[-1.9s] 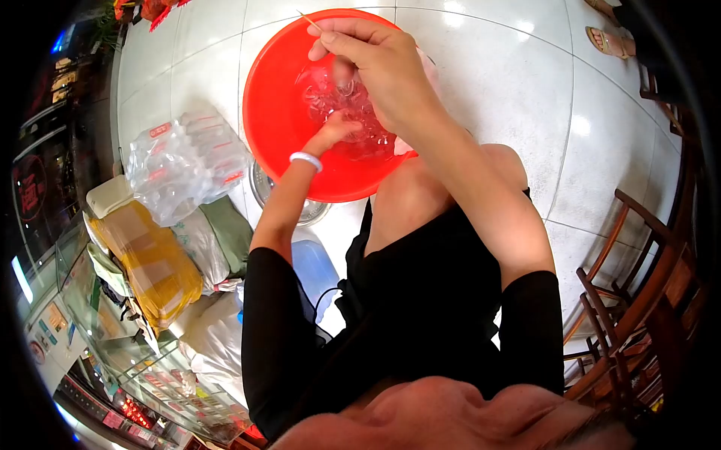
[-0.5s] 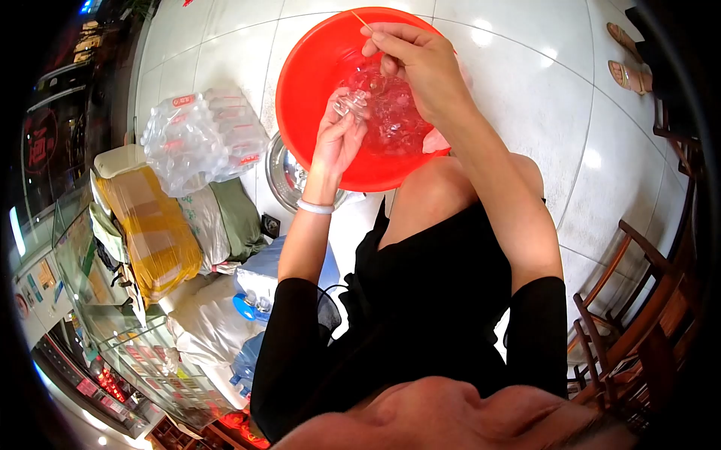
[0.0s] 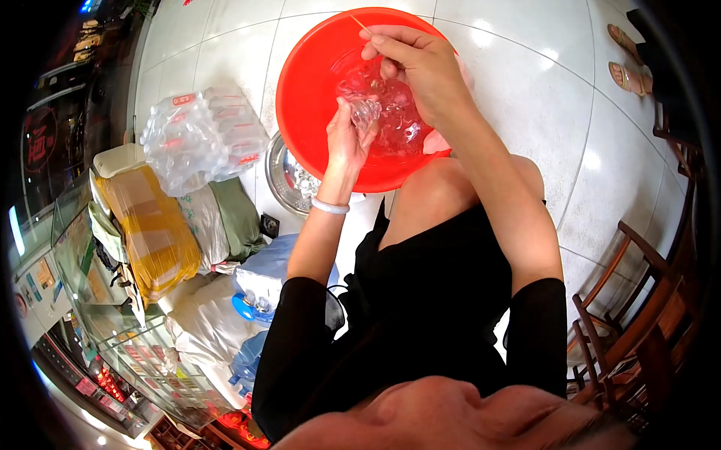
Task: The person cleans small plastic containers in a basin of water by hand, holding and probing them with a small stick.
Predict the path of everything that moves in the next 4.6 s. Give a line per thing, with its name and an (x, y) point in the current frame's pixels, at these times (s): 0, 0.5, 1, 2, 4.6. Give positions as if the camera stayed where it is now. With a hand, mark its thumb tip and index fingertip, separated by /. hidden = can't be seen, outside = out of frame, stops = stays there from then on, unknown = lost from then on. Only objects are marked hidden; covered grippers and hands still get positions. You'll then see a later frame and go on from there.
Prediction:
small clear cup: (365, 111) (368, 112) (380, 125) (332, 129) hidden
left hand: (346, 102)/(366, 98) (382, 114)/(371, 98) (368, 109)/(381, 116) (333, 111)/(334, 110) (364, 139)/(362, 127)

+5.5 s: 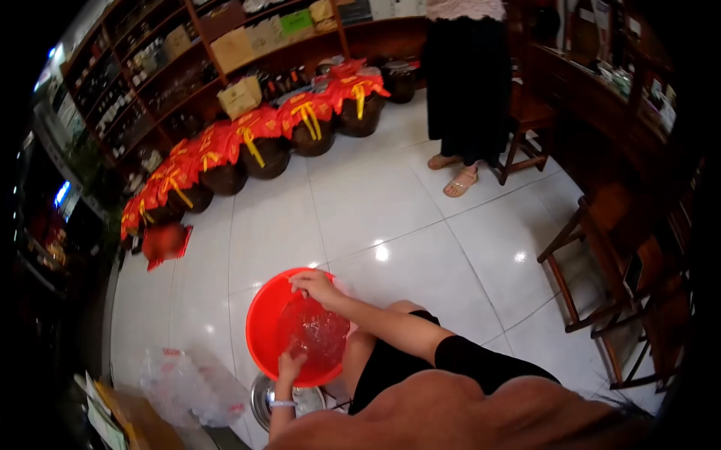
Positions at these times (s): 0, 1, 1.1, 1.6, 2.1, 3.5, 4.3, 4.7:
small clear cup: (297, 349) (304, 346) (305, 346) (299, 338) (293, 330) (285, 325) stops
left hand: (308, 356)/(301, 348) (319, 369)/(317, 360) (317, 354)/(311, 345) (306, 344)/(299, 336) (302, 336)/(295, 325) (276, 318)/(290, 316) stops

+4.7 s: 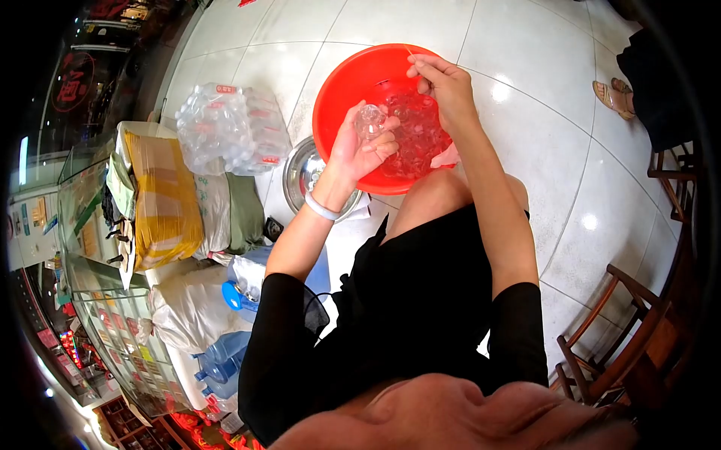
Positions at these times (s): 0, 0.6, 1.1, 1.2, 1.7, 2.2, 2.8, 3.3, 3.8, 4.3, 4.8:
thin wooden toothpick: (411, 53) (411, 52) (426, 34) (426, 34) (413, 53) (370, 98) (375, 102) (377, 102) (405, 82) (415, 66) (418, 56)
small clear cup: (371, 120) (382, 112) (395, 96) (397, 98) (367, 98) (345, 110) (358, 116) (362, 114) (369, 99) (399, 94) hidden
left hand: (364, 103)/(382, 108) (377, 94)/(394, 100) (398, 105)/(397, 103) (404, 93)/(406, 95) (352, 85)/(379, 84) (331, 90)/(364, 94) (345, 90)/(374, 103) (346, 85)/(375, 100) (366, 93)/(372, 93) (408, 97)/(407, 93) (397, 138)/(395, 125)
right hand: (419, 64)/(409, 59) (420, 63)/(411, 58) (437, 48)/(425, 42) (438, 49)/(427, 43) (423, 63)/(414, 62) (391, 94)/(384, 93) (395, 98)/(389, 96) (395, 101)/(391, 99) (421, 82)/(418, 80) (428, 67)/(424, 63) (436, 61)/(432, 62)

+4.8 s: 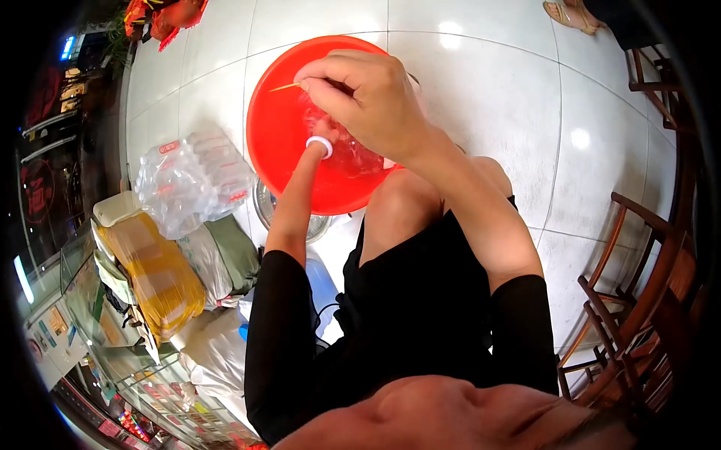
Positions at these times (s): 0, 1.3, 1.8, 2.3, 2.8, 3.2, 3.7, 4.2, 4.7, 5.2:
small clear cup: hidden hidden hidden hidden hidden hidden hidden (306, 122) (294, 108) (311, 122)
left hand: (346, 136)/(339, 123) (349, 131)/(340, 127) (349, 129)/(339, 127) (347, 130)/(338, 129) (350, 132)/(340, 131) (349, 129)/(339, 128) (343, 140)/(342, 127) (315, 128)/(314, 117) (299, 104)/(306, 98) (334, 123)/(331, 120)

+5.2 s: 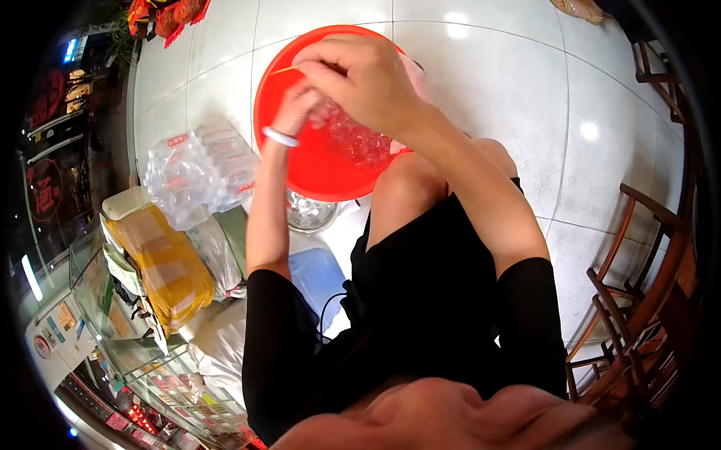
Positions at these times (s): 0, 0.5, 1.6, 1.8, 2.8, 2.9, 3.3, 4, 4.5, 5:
thin wooden toothpick: (284, 70) (283, 74) (287, 69) (278, 82) (288, 66) (290, 64) (289, 68) (287, 81) (284, 86) (274, 105)
small clear cup: (317, 108) hidden (315, 95) (313, 97) (304, 107) (299, 108) (266, 118) (264, 147) (262, 147) (266, 142)
left hand: (340, 109)/(337, 106) (331, 151)/(326, 142) (341, 108)/(336, 101) (339, 132)/(335, 119) (331, 112)/(331, 112) (337, 106)/(336, 111) (253, 103)/(278, 109) (246, 131)/(271, 127) (247, 158)/(246, 124) (272, 159)/(246, 129)
right hand: (312, 70)/(307, 69) (308, 72)/(304, 70) (311, 70)/(307, 66) (305, 76)/(301, 70) (308, 69)/(306, 63) (312, 65)/(308, 58) (307, 67)/(306, 63) (304, 78)/(299, 74) (304, 82)/(301, 77) (294, 97)/(291, 95)

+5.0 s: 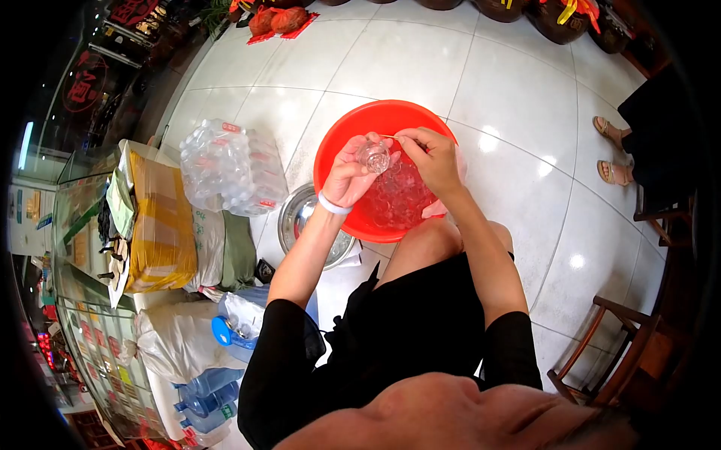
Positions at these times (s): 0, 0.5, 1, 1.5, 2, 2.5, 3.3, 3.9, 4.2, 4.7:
thin wooden toothpick: (389, 136) (390, 136) (391, 144) (391, 150) (396, 148) (394, 155) (387, 161) (390, 154) stops
small clear cup: (374, 156) (378, 148) (371, 154) (376, 155) (385, 155) (382, 164) (381, 175) (382, 168) (381, 169) (375, 168)
left hand: (369, 170)/(367, 140) (365, 150)/(373, 132) (355, 138)/(382, 137) (359, 136)/(387, 138) (364, 136)/(395, 153) (368, 142)/(389, 182) (380, 153)/(394, 172) (373, 150)/(391, 168) (374, 151)/(393, 177) (367, 153)/(388, 180)
right hand: (406, 139)/(402, 136) (405, 138)/(401, 135) (408, 144)/(404, 141) (404, 149)/(402, 147) (407, 148)/(404, 147) (405, 153)/(401, 155) (397, 163)/(400, 165) (401, 157)/(404, 160) (408, 151)/(407, 150) (405, 153)/(402, 152)

